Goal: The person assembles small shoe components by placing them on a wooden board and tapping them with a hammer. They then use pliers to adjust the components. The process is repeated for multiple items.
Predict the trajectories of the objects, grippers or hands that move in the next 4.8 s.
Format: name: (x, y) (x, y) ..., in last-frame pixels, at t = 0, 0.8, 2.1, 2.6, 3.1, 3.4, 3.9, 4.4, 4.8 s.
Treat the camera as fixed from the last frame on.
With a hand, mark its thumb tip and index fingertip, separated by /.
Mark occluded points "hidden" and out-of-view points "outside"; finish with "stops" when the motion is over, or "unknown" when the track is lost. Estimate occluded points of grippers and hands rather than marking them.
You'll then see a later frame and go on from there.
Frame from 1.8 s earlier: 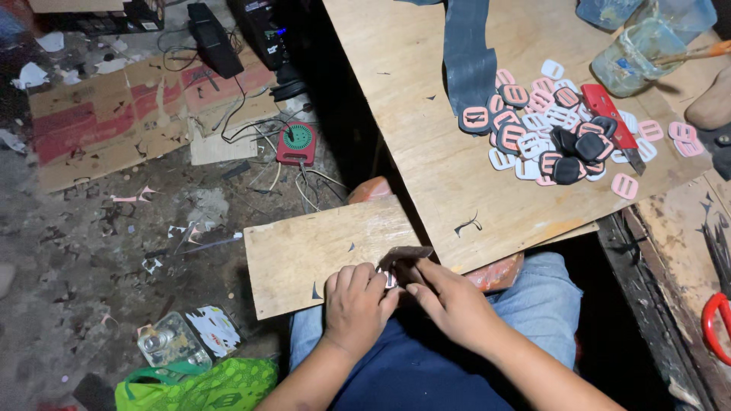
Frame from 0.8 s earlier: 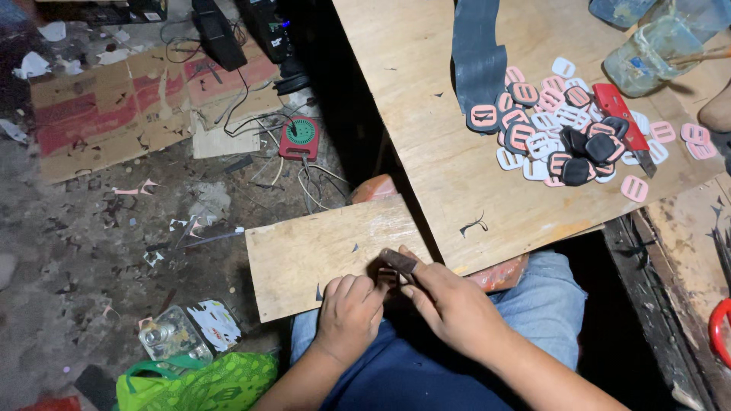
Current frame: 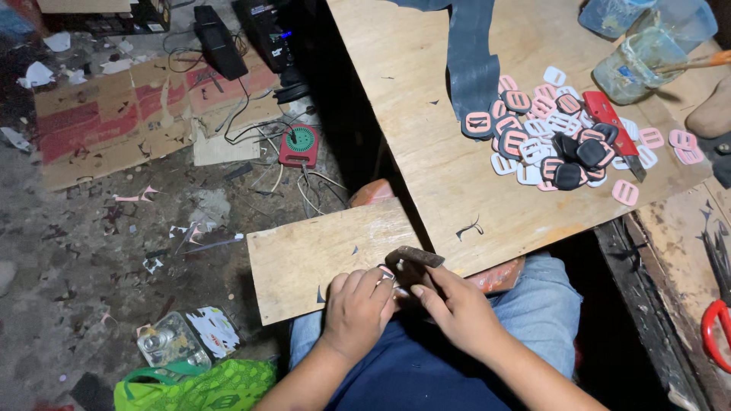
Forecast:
wooden-handled hammer: (421, 271) (430, 272) (507, 281) (508, 284) (508, 281) (488, 286) (492, 297) (537, 314) (527, 302)
pink and black buckle: (388, 277) (377, 272) (417, 253) (450, 233) hidden hidden hidden hidden hidden
left hand: (392, 299)/(393, 282) (373, 289)/(374, 280) (411, 245)/(410, 235) (450, 234)/(445, 226) (527, 182)/(528, 167) (473, 200)/(467, 200) (475, 205)/(470, 198) (360, 209)/(348, 191) (348, 216)/(333, 225)
right hand: (418, 290)/(418, 265) (425, 290)/(421, 267) (512, 268)/(489, 253) (507, 282)/(500, 261) (495, 288)/(497, 261) (490, 287)/(489, 256) (485, 308)/(497, 282) (506, 311)/(516, 311) (495, 307)/(506, 309)

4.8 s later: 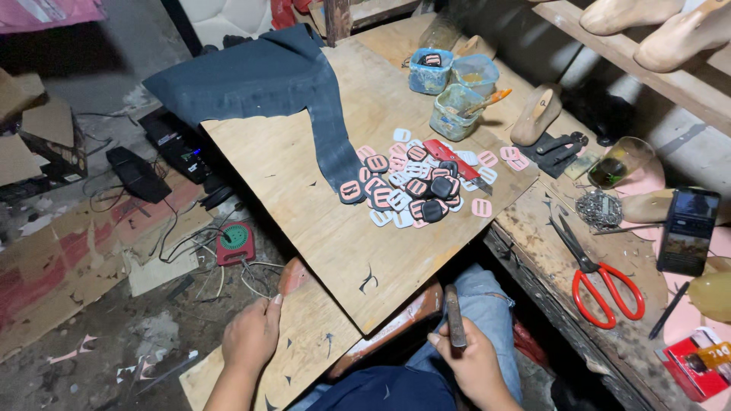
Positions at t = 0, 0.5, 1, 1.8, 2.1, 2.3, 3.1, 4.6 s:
wooden-handled hammer: (456, 323) (479, 343) (483, 398) (474, 363) (458, 317) (460, 292) (469, 278) (469, 278)
long plywood board: (280, 348) (329, 374) (368, 372) (388, 305) (392, 291) (391, 292) (391, 289) (390, 269)
left hand: (277, 299)/(268, 312) (255, 358)/(242, 378) (283, 340)/(260, 363) (323, 276)/(304, 296) (333, 270)/(303, 275) (343, 274)/(318, 266) (379, 351)/(384, 294) (377, 343)/(379, 291)
right hand: (431, 339)/(442, 336) (451, 360)/(457, 353) outside/(475, 401) (466, 388)/(465, 360) (451, 336)/(458, 307) (455, 307)/(465, 284) (413, 234)/(422, 228) (401, 369)/(414, 373)

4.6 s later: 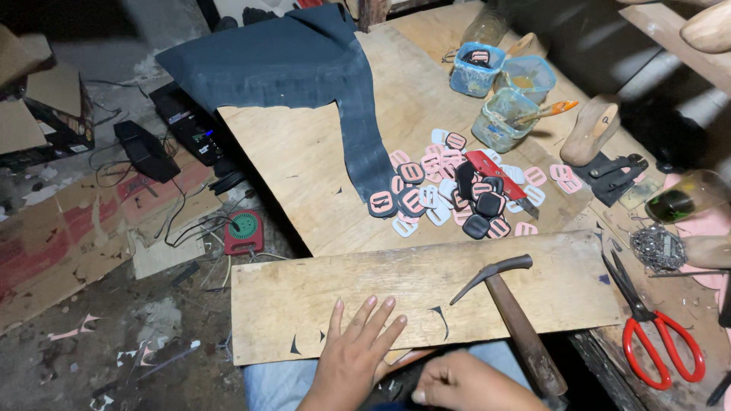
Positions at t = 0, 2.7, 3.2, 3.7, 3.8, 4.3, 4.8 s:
wooden shoe last: (589, 131) (589, 131) (596, 121) (616, 132) (627, 142) (467, 406) (448, 377)
right hand: (419, 399)/(432, 403) (429, 383)/(435, 378) (564, 128)/(613, 115) (640, 124)/(618, 138) (664, 152)/(646, 153) outside/(506, 386) (473, 407)/(464, 366)

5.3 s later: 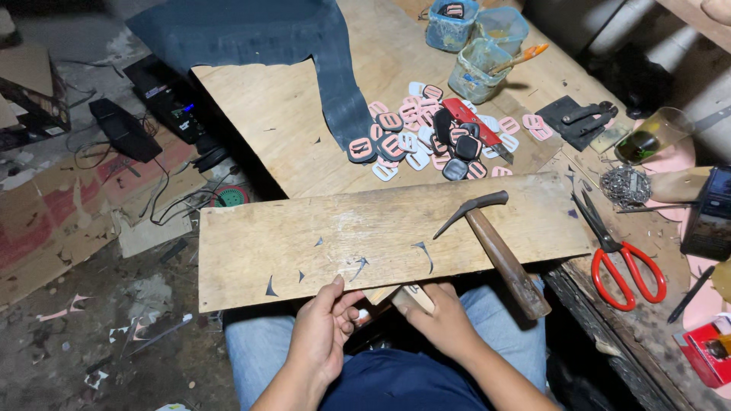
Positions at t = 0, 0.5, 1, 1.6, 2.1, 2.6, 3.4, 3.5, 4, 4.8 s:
wooden-handled hammer: (495, 245) (495, 245) (495, 245) (490, 239) (498, 237) (544, 233) stops
red utility knife: (475, 126) (475, 126) (475, 126) (475, 126) (475, 126) (475, 126) (472, 122) (473, 126) (530, 155) (489, 198)
pink and black buckle: hidden hidden hidden hidden hidden (458, 168) (421, 226) (423, 227) (411, 225) (408, 225)
left hand: (337, 280)/(351, 285) (341, 285)/(357, 291) (403, 321)/(401, 324) (408, 245)/(400, 210) (416, 240)/(400, 206) (417, 240)/(400, 206) (406, 245)/(411, 207) (411, 248)/(418, 212) (406, 242)/(412, 223) (405, 238)/(405, 225)
right hand: (405, 308)/(408, 285) (389, 301)/(386, 285) (397, 312)/(404, 288) (490, 274)/(503, 243) (485, 221)/(495, 206) (454, 175)/(469, 168) (487, 149)/(490, 134) (483, 148)/(491, 126) (504, 174)/(498, 175) (456, 245)/(467, 233)

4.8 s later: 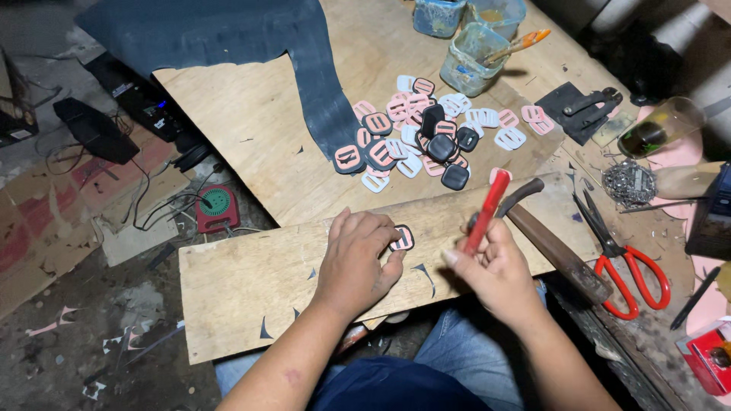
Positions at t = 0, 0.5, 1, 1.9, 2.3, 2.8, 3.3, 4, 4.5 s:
red utility knife: (487, 212) (449, 276) (499, 303) (472, 256) (464, 259) (459, 254) (466, 254) (438, 281) (464, 288)
right hand: (452, 256)/(463, 242) (438, 298)/(452, 278) (478, 341)/(490, 329) (428, 242)/(430, 224) (421, 243)/(423, 225) (419, 242)/(419, 232) (424, 238)/(427, 223) (408, 256)/(410, 239) (424, 263)/(426, 244)

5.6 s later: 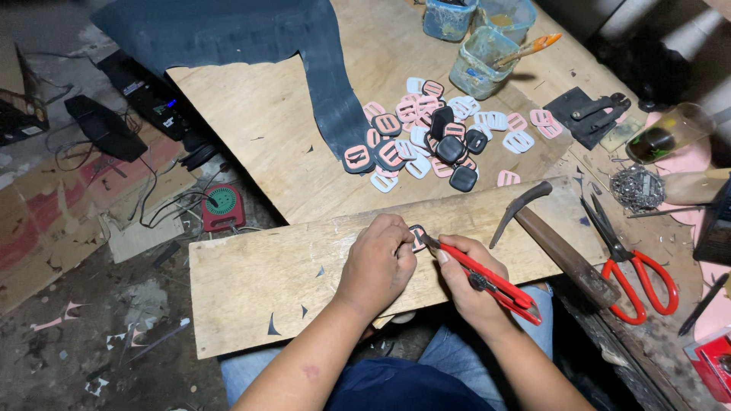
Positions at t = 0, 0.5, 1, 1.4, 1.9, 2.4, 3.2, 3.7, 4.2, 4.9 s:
red utility knife: (484, 277) (479, 285) (510, 271) (506, 254) (504, 253) (497, 258) (496, 255) (482, 256) (470, 260) (475, 251)
pink and black buckle: (417, 237) (418, 238) (419, 242) (386, 216) (364, 201) (343, 187) stops
pink and black buckle: (449, 148) (449, 148) (449, 148) (449, 148) (449, 148) (451, 151) (413, 254) (412, 239) stops
left hand: (405, 247)/(411, 240) (406, 248)/(410, 242) (418, 261)/(418, 240) (387, 226)/(380, 215) (371, 175)/(369, 159) (439, 162)/(451, 148) (420, 270)/(401, 250) (405, 255)/(404, 244) stops
right hand: (443, 257)/(445, 240) (437, 261)/(436, 247) (474, 246)/(463, 236) (469, 231)/(457, 224) (467, 232)/(454, 224) (462, 235)/(450, 228) (458, 236)/(452, 227) (440, 240)/(437, 227) (427, 242)/(429, 227) (429, 242)/(428, 238)

